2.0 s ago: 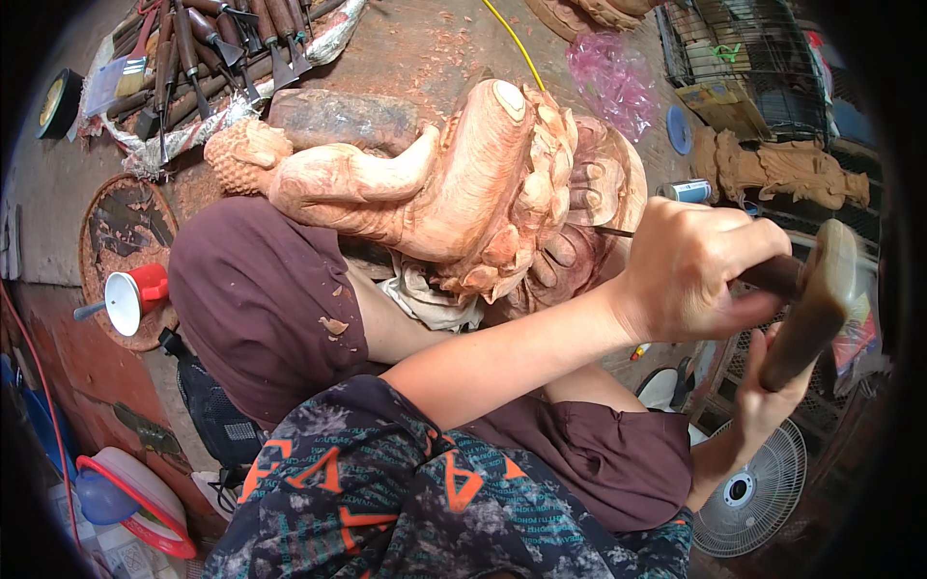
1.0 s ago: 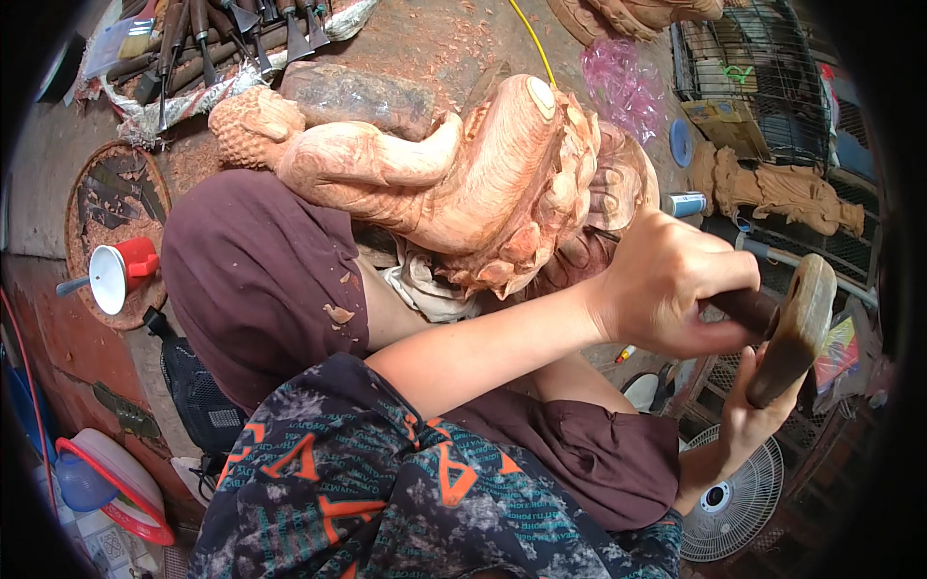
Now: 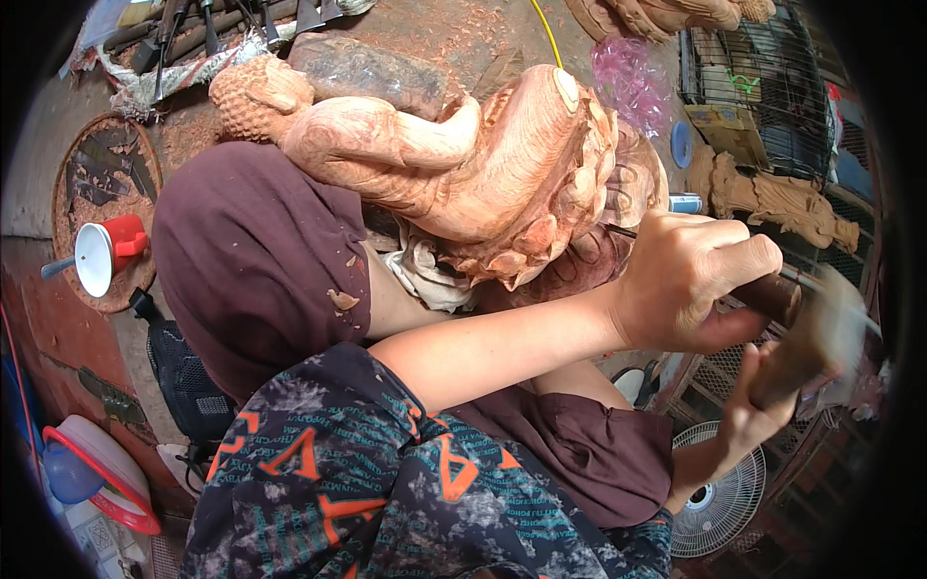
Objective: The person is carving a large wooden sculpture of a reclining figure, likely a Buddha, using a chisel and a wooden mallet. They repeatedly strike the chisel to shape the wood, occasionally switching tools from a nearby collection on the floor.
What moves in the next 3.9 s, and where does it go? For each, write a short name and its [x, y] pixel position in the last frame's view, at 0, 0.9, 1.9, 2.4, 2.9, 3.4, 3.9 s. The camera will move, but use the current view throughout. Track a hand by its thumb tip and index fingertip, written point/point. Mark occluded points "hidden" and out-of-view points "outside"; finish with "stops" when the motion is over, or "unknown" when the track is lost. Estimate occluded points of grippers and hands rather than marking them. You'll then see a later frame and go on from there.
flat wooden mallet with holes: [794, 359] [798, 379] [628, 314] [628, 311] [603, 314] stops
thin chisel with dark handle: [710, 272] [706, 248] [449, 94] [461, 38] outside hidden hidden
left hand: [744, 303]/[762, 267] [743, 271]/[747, 243] [469, 6]/outside outside outside outside outside
right hand: [765, 353]/[820, 338] [760, 343]/[793, 323] [591, 299]/[609, 290] [573, 297]/[590, 284] [555, 309]/[573, 292] stops

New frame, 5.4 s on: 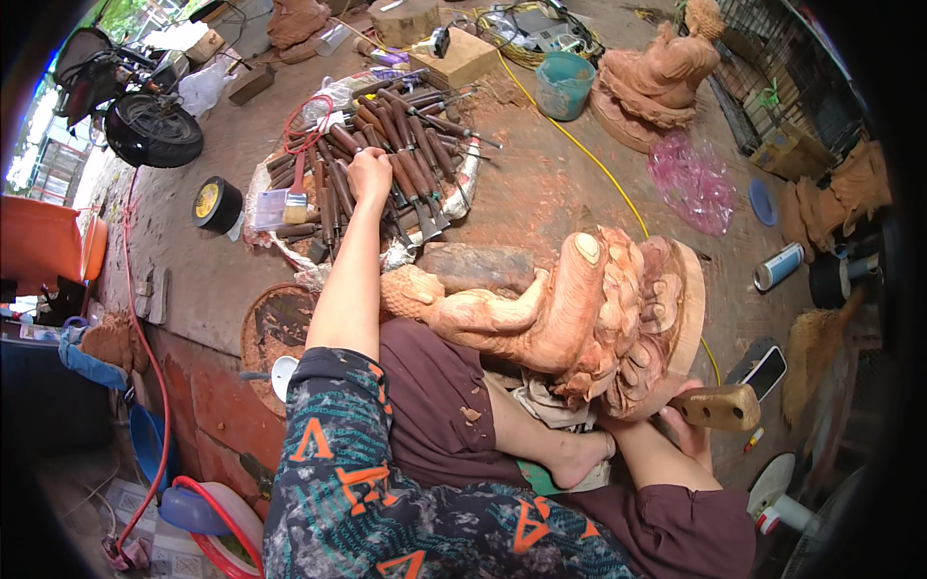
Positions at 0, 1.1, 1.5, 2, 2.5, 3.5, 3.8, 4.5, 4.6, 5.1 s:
flat wooden mallet with holes: [704, 408] [707, 407] [707, 407] [707, 408] [706, 409] [702, 405] [697, 392] [777, 301] [755, 270] [712, 222]
narrow gouge with brown handle: hidden hidden hidden hidden hidden [389, 167] [361, 165] [574, 311] [581, 313] [586, 323]
left hand: [382, 154]/[379, 152] [377, 176]/[378, 163] [391, 185]/[382, 160] [384, 178]/[381, 155] [397, 173]/[386, 158] [392, 170]/[376, 155] [384, 151]/[374, 149] [610, 314]/[600, 289] [613, 321]/[605, 301] [624, 336]/[612, 311]
right hand: [661, 412]/[675, 395] [661, 410]/[675, 392] [661, 410]/[675, 393] [662, 411]/[676, 393] [662, 410]/[676, 393] [658, 407]/[670, 389] [657, 400]/[668, 384] [768, 385]/[789, 309] [758, 360]/[773, 280] [661, 328]/[667, 236]

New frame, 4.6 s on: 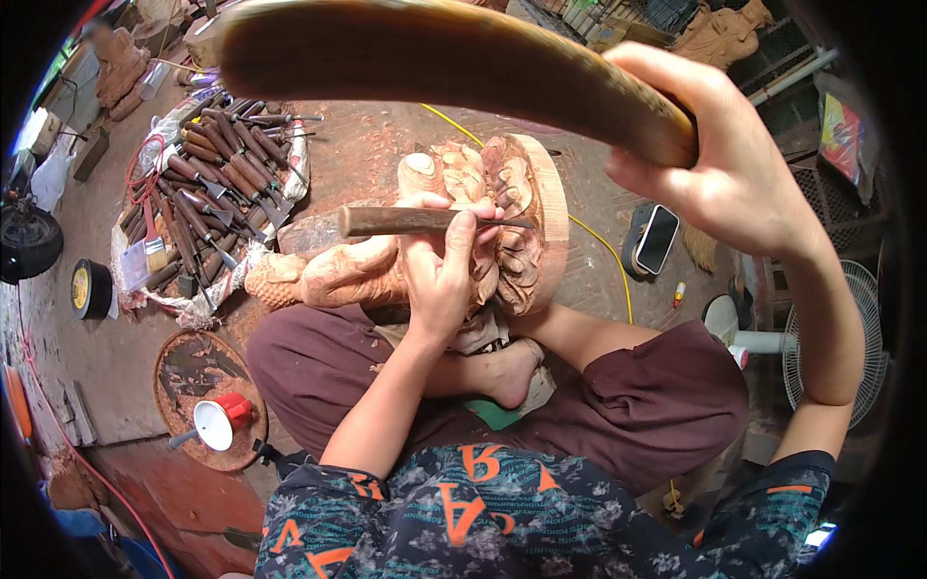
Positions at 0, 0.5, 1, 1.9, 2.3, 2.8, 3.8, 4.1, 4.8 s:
flat wooden mallet with holes: [572, 87] [480, 32] [487, 31] [497, 36] [540, 52] [550, 99] [614, 54] [607, 53] [628, 177]
narrow gouge with brown handle: [435, 221] [442, 228] [443, 227] [438, 231] [466, 277] [465, 228] [452, 240] [463, 249] hidden
left hand: [468, 215]/[453, 202] [485, 224]/[462, 206] [487, 226]/[466, 204] [486, 226]/[467, 210] [506, 262]/[482, 249] [501, 231]/[485, 204] [499, 244]/[482, 224] [504, 248]/[482, 229] [507, 252]/[506, 228]
right hand: [621, 164]/[597, 90] [476, 141]/[448, 69] [482, 140]/[452, 74] [505, 133]/[476, 73] [542, 126]/[511, 67] [578, 100]/[552, 42] [689, 92]/outside [698, 107]/[652, 21] [636, 141]/[608, 102]

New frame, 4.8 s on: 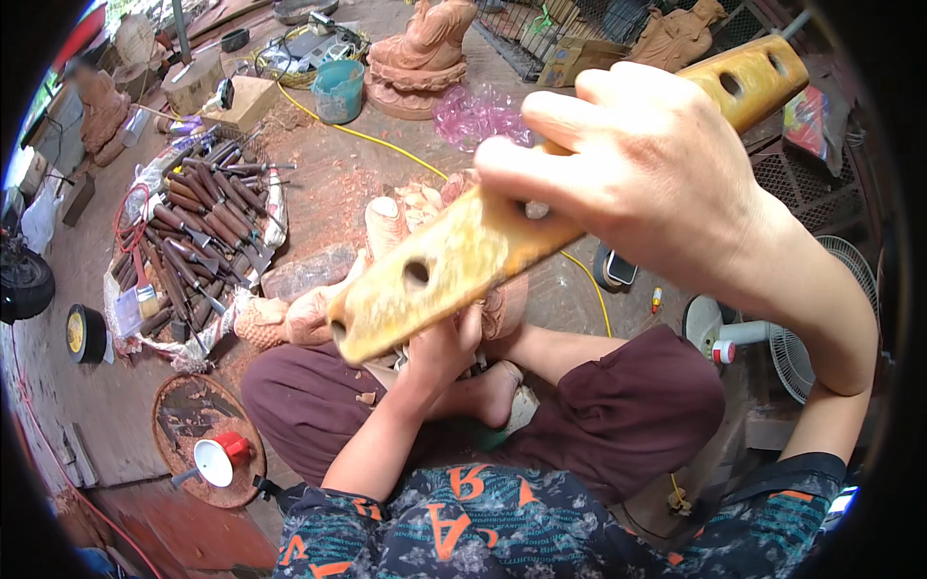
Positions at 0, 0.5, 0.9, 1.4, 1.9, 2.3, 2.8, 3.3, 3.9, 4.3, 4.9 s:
flat wooden mallet with holes: [547, 210] [541, 204] [509, 199] [493, 195] [496, 81] [544, 150] [536, 57] [642, 23] outside [575, 76] [634, 63]
narrow gouge with brown handle: hidden hidden hidden hidden [438, 238] [428, 230] [415, 218] [412, 214] [444, 183] [446, 177] [409, 222]
left hand: [472, 282]/[467, 261] [444, 273]/[430, 248] [458, 271]/[446, 248] [457, 267]/[450, 245] [474, 240]/[460, 216] [486, 234]/[485, 217] [451, 217]/[428, 198] [446, 209]/[426, 195] [480, 197]/[460, 178] [478, 192]/[463, 179] [452, 224]/[428, 204]
right hand: [555, 175]/[521, 147] [564, 188]/[525, 151] [550, 187]/[493, 138] [536, 181]/[473, 130] [576, 118]/[505, 70] [575, 120]/[521, 102] [558, 101]/[501, 38] [604, 63]/[563, 10] [628, 53]/[589, 1] [625, 70]/[568, 5] [608, 125]/[609, 87]

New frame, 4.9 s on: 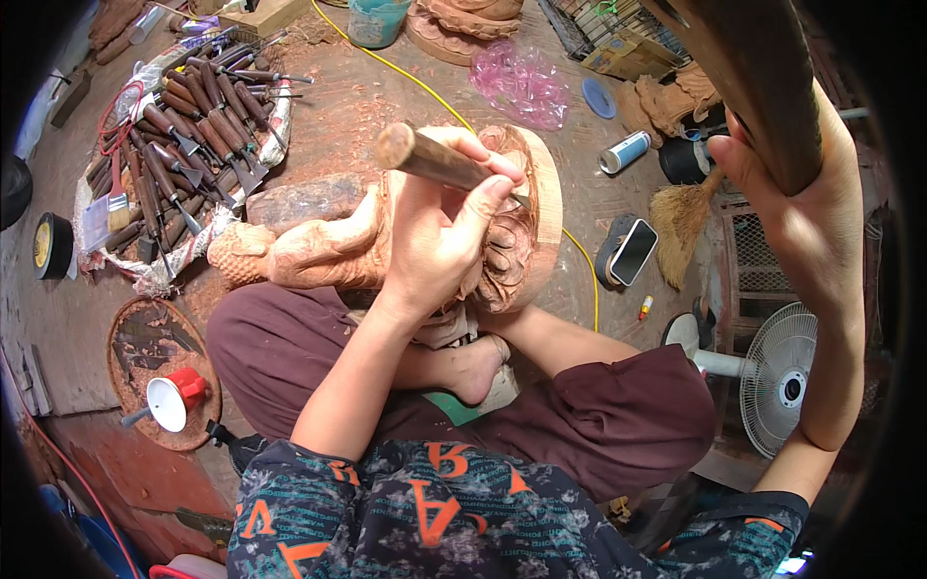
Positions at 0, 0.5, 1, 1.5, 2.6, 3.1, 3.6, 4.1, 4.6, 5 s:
flat wooden mallet with holes: [768, 101] [827, 130] [687, 194] [623, 350] [624, 358] [625, 359] [625, 360] [629, 357] [765, 165] [761, 154]
narrow gouge with brown handle: [456, 168] [499, 183] [495, 213] [165, 177] hidden hidden hidden hidden hidden hidden
wide flat chisel with thick handle: hidden hidden hidden hidden hidden hidden [151, 121] [166, 99] [641, 84] [621, 106]
left hand: [507, 183]/[486, 152] [535, 205]/[529, 177] [535, 215]/[529, 190] [155, 145]/[140, 130] [177, 155]/[178, 160] [182, 140]/[176, 140] [165, 133]/[148, 133] [174, 78]/[176, 74] [697, 89]/[680, 41] [666, 103]/[644, 48]
right hand: [721, 143]/[734, 108] [764, 128]/[766, 73] [724, 228]/[729, 165] [655, 368]/[641, 342] [648, 365]/[632, 344] [646, 366]/[629, 344] [650, 371]/[623, 345] [650, 364]/[629, 338] [755, 138]/[751, 114] [749, 125]/[751, 104]

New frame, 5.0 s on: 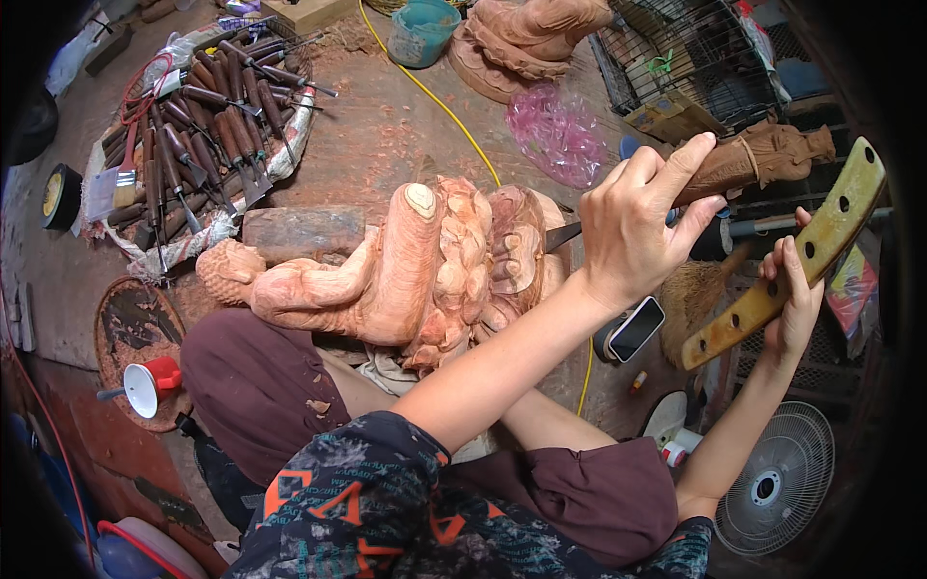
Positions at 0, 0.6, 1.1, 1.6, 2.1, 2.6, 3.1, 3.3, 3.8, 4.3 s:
flat wooden mallet with holes: [794, 268] [781, 235] [792, 302] [791, 265] [792, 317] [777, 257] [791, 313] [792, 312] [801, 312] [791, 325]
wide flat chisel with thick handle: [659, 200] [673, 227] [665, 222] [664, 221] [664, 225] [659, 213] [668, 235] [669, 229] stops
left hand: [709, 205]/[701, 136] [709, 249]/[729, 177] [719, 246]/[704, 162] [713, 248]/[702, 169] [721, 253]/[705, 171] [711, 233]/[700, 158] [720, 255]/[714, 173] [720, 247]/[712, 167] [723, 241]/[709, 161] [721, 249]/[714, 172]
right hand: [789, 236]/[795, 209] [740, 270]/[759, 238] [773, 278]/[801, 233] [759, 296]/[787, 255] [782, 287]/[813, 247] [743, 293]/[766, 258] [760, 301]/[795, 251] [764, 299]/[797, 250] [775, 293]/[799, 260] [796, 291]/[820, 257]

